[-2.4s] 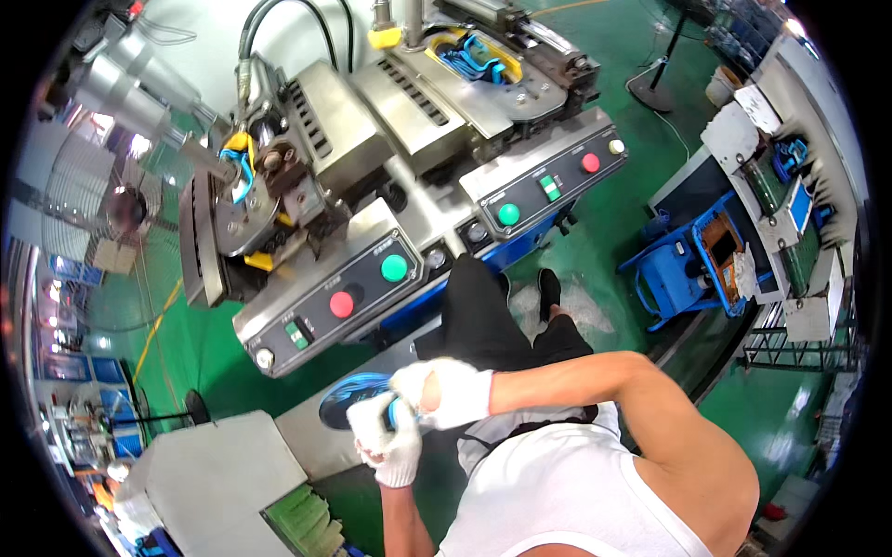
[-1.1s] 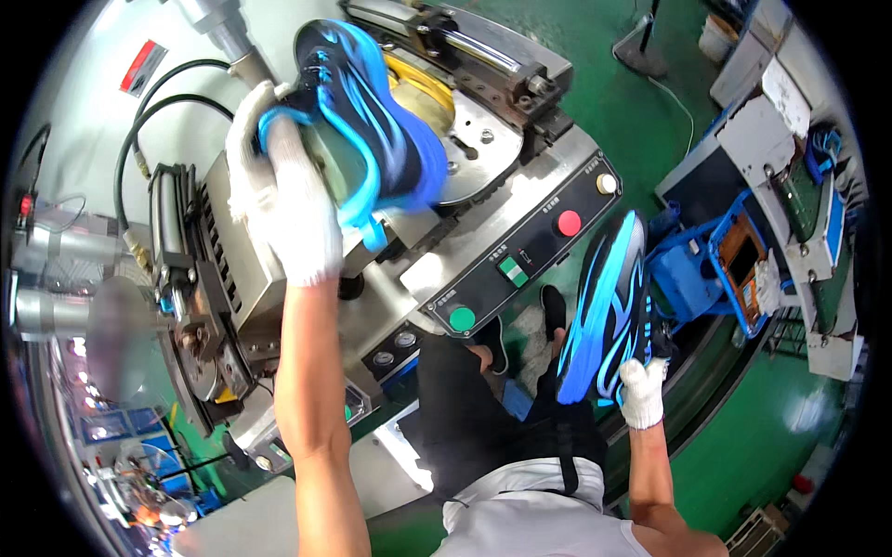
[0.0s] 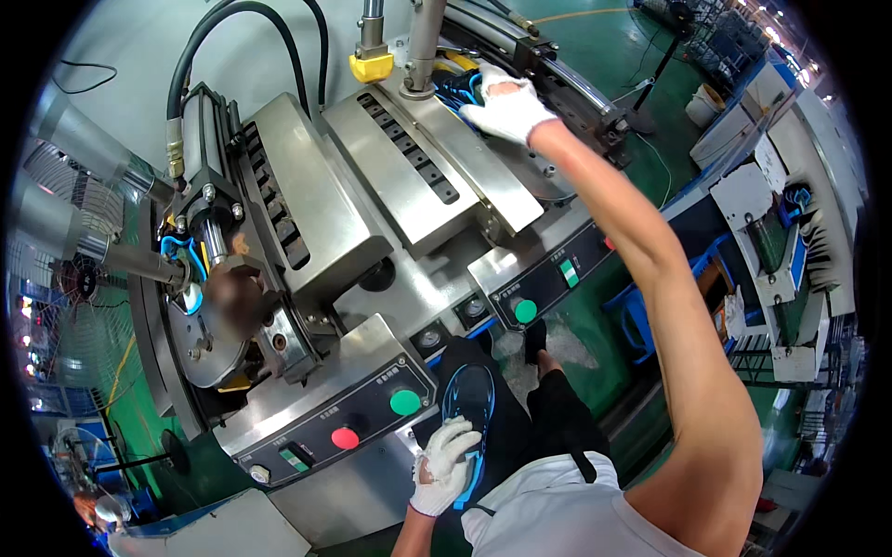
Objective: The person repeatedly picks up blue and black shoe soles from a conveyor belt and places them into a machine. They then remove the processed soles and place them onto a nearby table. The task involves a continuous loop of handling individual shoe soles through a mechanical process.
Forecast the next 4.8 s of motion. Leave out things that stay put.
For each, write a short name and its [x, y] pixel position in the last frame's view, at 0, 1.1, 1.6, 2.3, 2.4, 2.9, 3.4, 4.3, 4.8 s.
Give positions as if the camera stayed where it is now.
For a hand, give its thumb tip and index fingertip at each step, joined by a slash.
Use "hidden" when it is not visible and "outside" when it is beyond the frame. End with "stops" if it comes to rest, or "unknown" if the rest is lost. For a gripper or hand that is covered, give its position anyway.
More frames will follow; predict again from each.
blue and black shoe: [463, 89] [488, 60] stops
blue and black shoe: [467, 425] [778, 337] [771, 219] [786, 212] stops
blue and black shoe: [183, 272] [183, 272] [183, 272] [183, 272] [183, 272] [183, 272] [183, 272] [183, 272] [236, 280]
blue and black shoe: hidden hidden hidden outside outside outside outside [445, 492] [534, 420]
left hand: [463, 458]/[478, 437] [746, 393]/[778, 359] [568, 431]/[571, 403] [393, 552]/[387, 548] outside outside outside [334, 426]/[287, 392] [232, 250]/[196, 249]
right hand: [463, 108]/[480, 87] [713, 366]/[748, 347] [752, 216]/[763, 232] [609, 324]/[622, 293] [598, 331]/[604, 294] [605, 310]/[606, 276] [573, 360]/[571, 326] [488, 490]/[465, 454] [571, 461]/[553, 415]

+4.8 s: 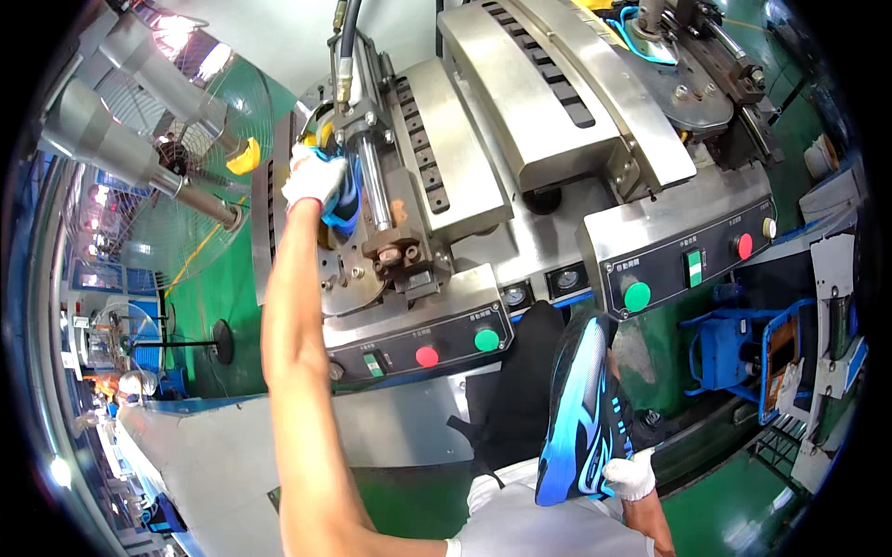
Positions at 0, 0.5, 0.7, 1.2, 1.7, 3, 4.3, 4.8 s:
blue and black shoe: [339, 188] [251, 319] [308, 425] [366, 438] [359, 435] [765, 426] hidden hidden
blue and black shoe: [585, 411] [541, 360] [372, 291] [348, 172] [296, 220] hidden hidden hidden
left hand: [342, 158]/[304, 151] [253, 342]/[212, 320] [315, 445]/[281, 433] [387, 457]/[357, 451] [378, 443]/[349, 440] [731, 484]/[778, 460] [546, 426]/[541, 406] [402, 504]/[389, 502]
right hand: [598, 466]/[602, 413] [580, 419]/[593, 369] [442, 317]/[444, 280] [343, 158]/[355, 139] [298, 210]/[323, 181] [732, 457]/[758, 430] [825, 397]/[828, 399] [647, 344]/[649, 312]

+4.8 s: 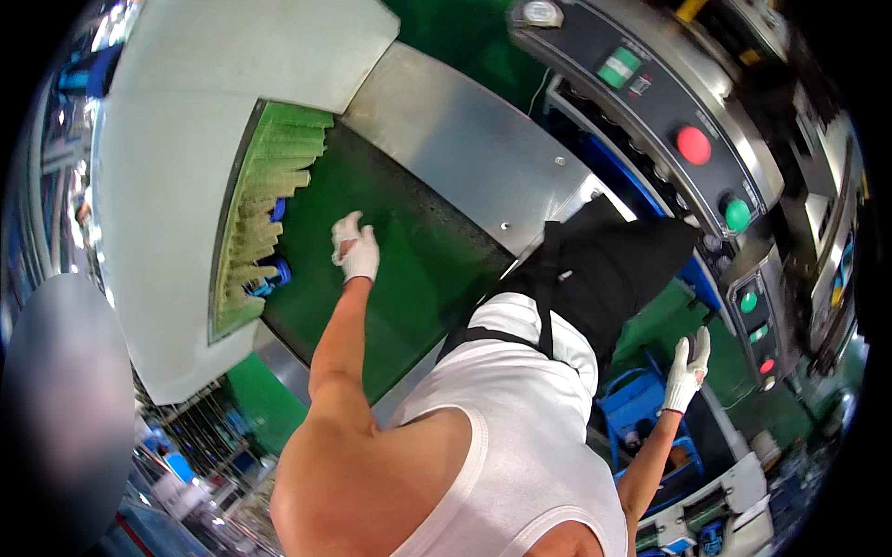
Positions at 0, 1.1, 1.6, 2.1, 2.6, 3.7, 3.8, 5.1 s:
blue and black shoe: hidden hidden hidden hidden [837, 251] [706, 318] [704, 312] [701, 395]
blue and black shoe: [268, 276] [306, 261] [405, 221] [698, 329] [699, 393] [858, 280] [857, 276] hidden
left hand: [366, 230]/[356, 218] [288, 267]/[287, 271] [407, 207]/[402, 200] [727, 380]/[773, 369] unknown
right hand: [684, 340]/[704, 327] [680, 334]/[696, 317] [526, 289]/[549, 233] [663, 355]/[681, 337] [664, 413]/[642, 420] unknown

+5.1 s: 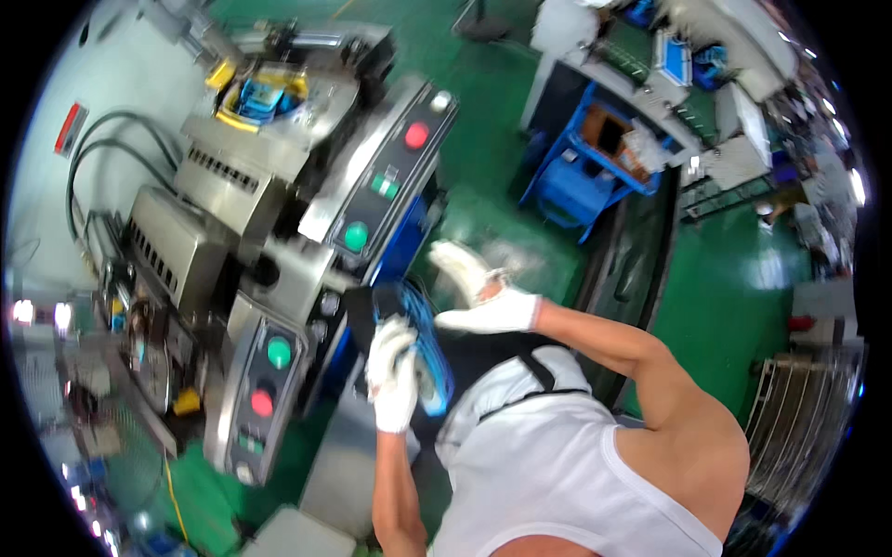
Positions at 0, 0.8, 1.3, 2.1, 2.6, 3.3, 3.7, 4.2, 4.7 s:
blue and black shoe: [411, 348] [700, 141] [705, 96] hidden hidden [707, 76] stops
blue and black shoe: [168, 339] [168, 339] [168, 339] [168, 339] [168, 339] [168, 339] [168, 339] [172, 330] [150, 347]
blue and black shoe: hidden hidden hidden hidden outside [400, 545] [321, 506] [360, 362] [399, 332]
left hand: [408, 354]/[411, 338] [623, 265]/[647, 227] [471, 330]/[460, 307] outside outside [406, 547]/[404, 549] [358, 472]/[348, 471] [156, 330]/[137, 343] [135, 340]/[119, 353]
right hand: [443, 320]/[437, 254] [682, 185]/[694, 178] [692, 102]/[721, 127] [484, 234]/[479, 206] [485, 203]/[480, 177] [400, 476]/[365, 461] [382, 477]/[354, 468] [425, 372]/[387, 326] [443, 306]/[437, 309]

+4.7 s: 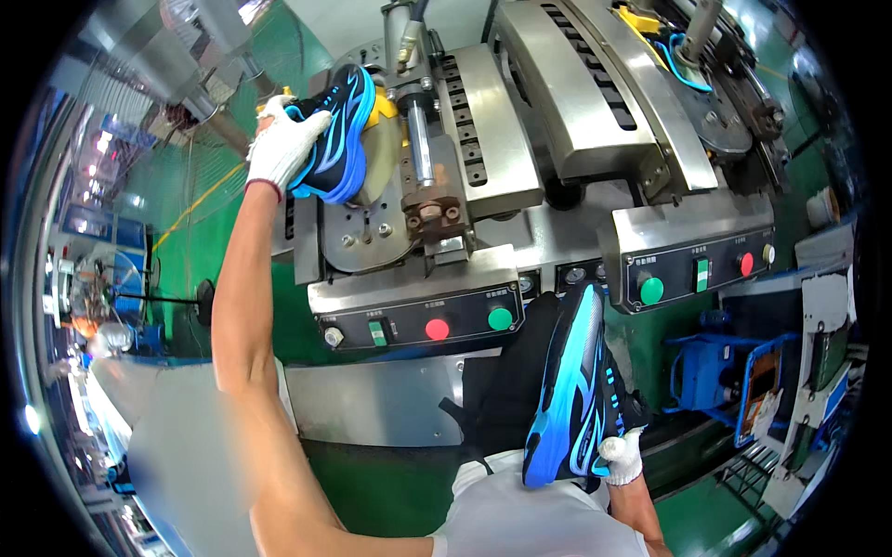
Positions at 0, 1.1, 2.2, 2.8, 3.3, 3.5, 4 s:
blue and black shoe: [332, 135] [346, 412] [465, 436] [802, 416] hidden hidden [852, 341]
blue and black shoe: [578, 390] [383, 138] [343, 130] stops
left hand: [326, 115]/[288, 104] [364, 434]/[341, 426] [448, 416]/[444, 409] [682, 481]/[724, 460] [603, 431]/[603, 417] [580, 411]/[577, 408] [362, 478]/[356, 479]
right hand: [620, 406]/[603, 393] [386, 123]/[400, 109] [492, 476]/[496, 406] [783, 424]/[788, 420] [828, 352]/[835, 341] [780, 349]/[790, 346] [629, 344]/[641, 315]

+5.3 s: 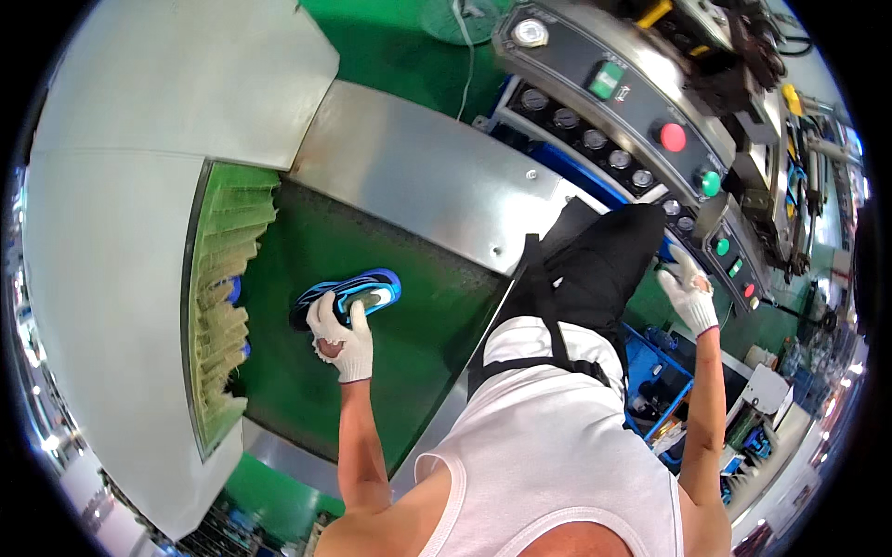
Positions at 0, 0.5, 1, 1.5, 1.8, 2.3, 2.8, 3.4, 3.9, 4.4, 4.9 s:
blue and black shoe: [808, 183] [808, 183] [808, 183] [780, 167] [830, 239] [678, 267] [681, 258] [668, 292] [726, 469] [717, 478] [723, 486]
blue and black shoe: [348, 297] [661, 238] [718, 348] [706, 338] [732, 326] [798, 176] [788, 167] [813, 201] [813, 201] [813, 201] hidden
left hand: [343, 303]/[330, 299] [593, 262]/[603, 252] [799, 197]/[807, 168] [800, 151]/[800, 141] [835, 218]/[838, 210] [631, 289]/[655, 293] [629, 283]/[651, 290] [636, 274]/[651, 276] [695, 475]/[713, 490] [629, 341]/[650, 330] [424, 252]/[413, 245]
right hand: [661, 277]/[670, 248] [571, 269]/[581, 239] [684, 363]/[677, 355] [674, 358]/[667, 370] [710, 348]/[712, 347] [803, 174]/[801, 189] [783, 158]/[787, 167] [691, 247]/[722, 237] [688, 430]/[681, 445] [708, 470]/[693, 482] [667, 390]/[668, 396]

